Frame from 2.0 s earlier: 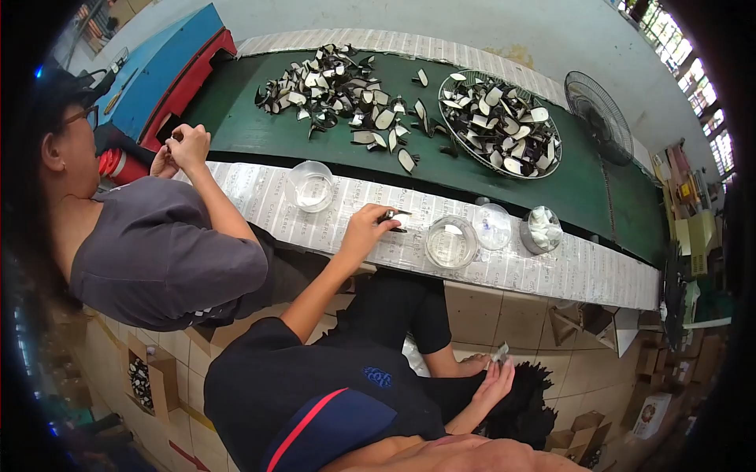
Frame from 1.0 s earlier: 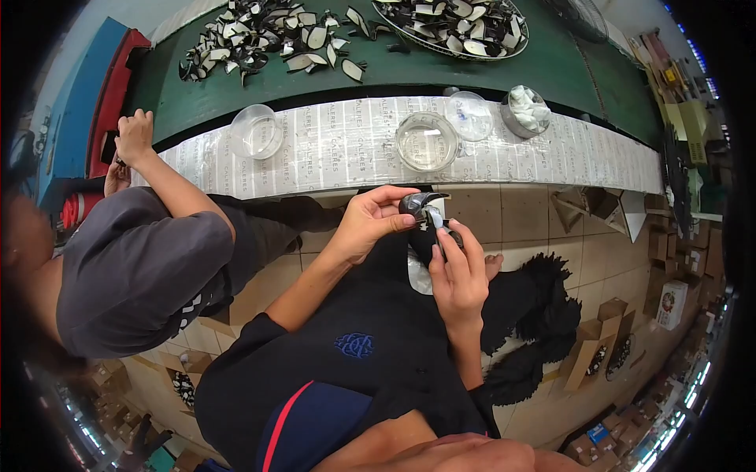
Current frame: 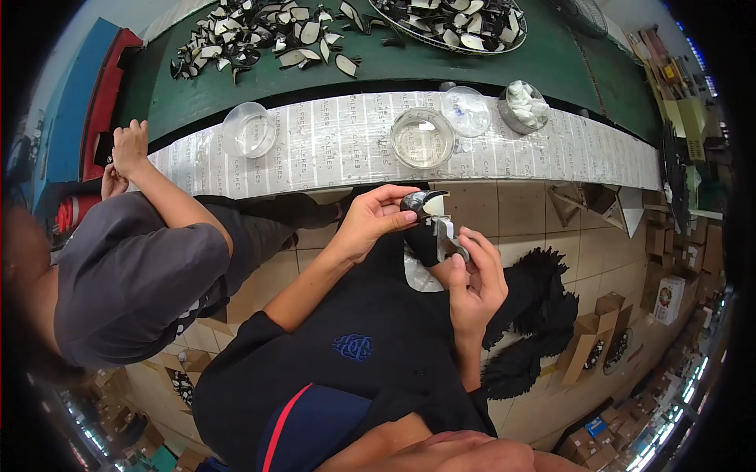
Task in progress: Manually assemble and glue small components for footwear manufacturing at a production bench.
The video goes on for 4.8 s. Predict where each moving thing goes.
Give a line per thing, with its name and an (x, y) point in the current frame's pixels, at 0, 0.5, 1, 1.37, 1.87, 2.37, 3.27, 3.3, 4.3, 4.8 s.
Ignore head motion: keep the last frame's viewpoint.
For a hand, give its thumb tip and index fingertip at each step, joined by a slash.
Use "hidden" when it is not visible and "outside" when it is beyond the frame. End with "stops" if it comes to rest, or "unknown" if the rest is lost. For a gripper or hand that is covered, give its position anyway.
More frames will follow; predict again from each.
small grey metal tool with white pad: (446, 238) (447, 221) (461, 217) (484, 221) (478, 222) (473, 223) (497, 224) (500, 226) (518, 279) (506, 259)
left hand: (413, 217)/(417, 191) (417, 219)/(422, 195) (421, 221)/(426, 195) (417, 216)/(425, 195) (420, 214)/(425, 197) (417, 211)/(421, 194) (419, 211)/(423, 196) (419, 211)/(423, 196) (359, 30)/(338, 31) (349, 54)/(340, 53)
right hand: (456, 256)/(465, 237) (453, 242)/(457, 224) (465, 231)/(470, 214) (490, 236)/(499, 219) unknown

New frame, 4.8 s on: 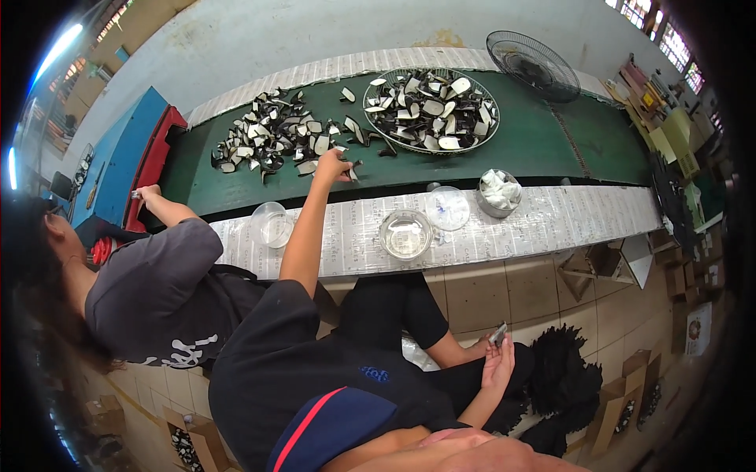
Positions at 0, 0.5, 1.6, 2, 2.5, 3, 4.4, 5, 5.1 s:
small grey metal tool with white pad: (497, 335) (461, 282) (430, 300) (429, 311) (435, 307) (447, 299) (483, 313) (508, 355) (505, 355)
black and white shoe heel piece: (351, 172) (383, 215) (421, 294) (423, 297) (425, 299) (426, 298) (424, 300) (440, 326) (444, 327)
left hand: (354, 164)/(347, 163) (368, 218)/(377, 215) (414, 297)/(425, 287) unknown
right hand: (508, 341)/(506, 335) (469, 292)/(477, 281) (430, 314)/(435, 304) (436, 321)/(441, 310) (442, 315)/(445, 305) (449, 310)/(454, 300) (491, 319)/(496, 312) (519, 357)/(519, 353) (517, 358)/(516, 354)

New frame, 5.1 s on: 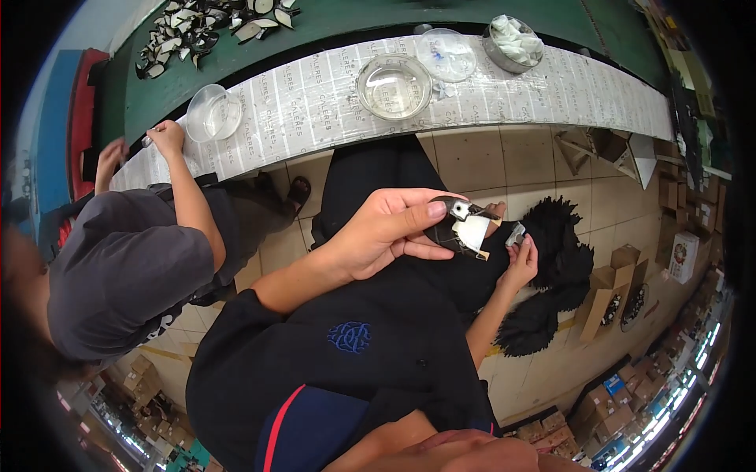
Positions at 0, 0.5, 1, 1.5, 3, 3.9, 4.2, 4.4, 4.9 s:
small grey metal tool with white pad: (516, 235) (518, 232) (516, 226) (515, 237) (461, 203) (456, 214) (462, 201) (459, 197) (469, 192)
black and white shoe heel piece: (467, 228) (469, 111) hidden hidden hidden hidden hidden hidden hidden
black and white shoe heel piece: (283, 18) (283, 18) (296, 7) outside (443, 187) (441, 186) (444, 188) stops
left hand: (439, 201)/(461, 201) (444, 86)/(460, 92) outside outside/(282, 1) (431, 182)/(444, 171) (430, 178)/(446, 173) (431, 181)/(448, 175) (433, 184)/(450, 179) (437, 187)/(452, 177)
right hand: (529, 241)/(528, 235) (530, 239)/(529, 232) (531, 235)/(529, 228) (525, 236)/(524, 230) (462, 221)/(472, 208) (465, 227)/(474, 214) (470, 219)/(480, 206) (463, 216)/(472, 202) (473, 209)/(481, 197)

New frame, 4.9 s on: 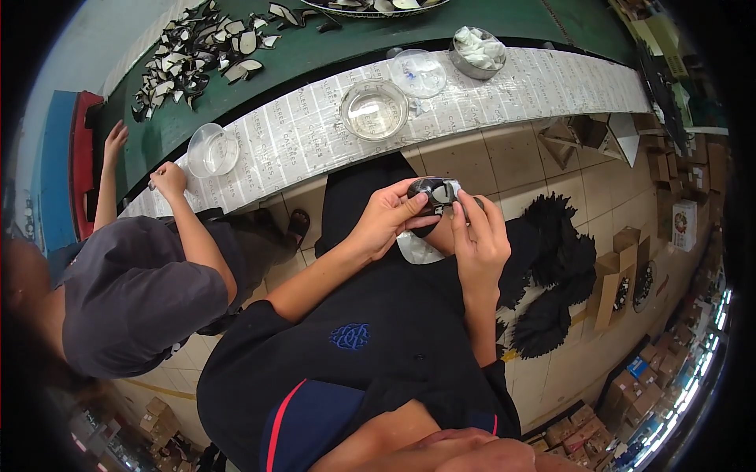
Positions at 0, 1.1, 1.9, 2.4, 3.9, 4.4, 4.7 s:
small grey metal tool with white pad: (454, 194) (449, 198) (476, 197) (449, 194) (518, 234) stops
black and white shoe heel piece: (431, 194) (433, 187) (433, 185) (432, 183) (485, 249) (482, 254) (474, 227)
left hand: (424, 194)/(437, 184) (421, 183)/(437, 181) (412, 176)/(432, 180) (417, 176)/(435, 179) (452, 215)/(480, 235) (465, 206)/(502, 245) (459, 195)/(499, 223)
right hand: (460, 209)/(465, 196) (454, 212)/(463, 197) (484, 210)/(492, 198) (453, 210)/(462, 195) (531, 241)/(528, 234) stops

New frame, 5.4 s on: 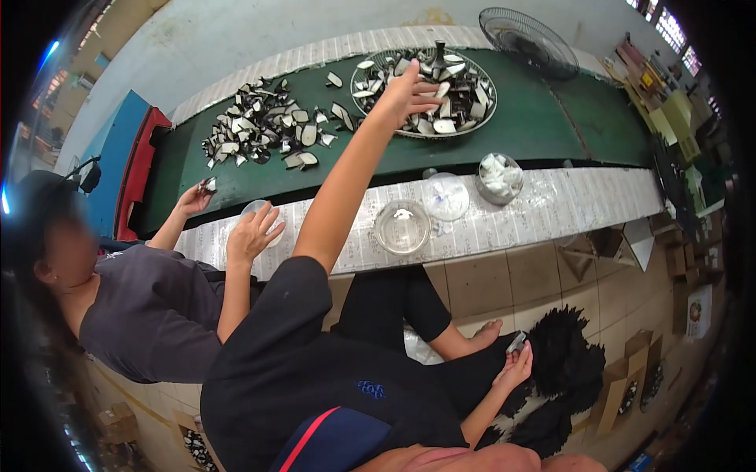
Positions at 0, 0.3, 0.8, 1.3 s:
left hand: (412, 69)/(420, 77) (331, 104)/(316, 97) (320, 134)/(314, 130) (328, 132)/(319, 126)

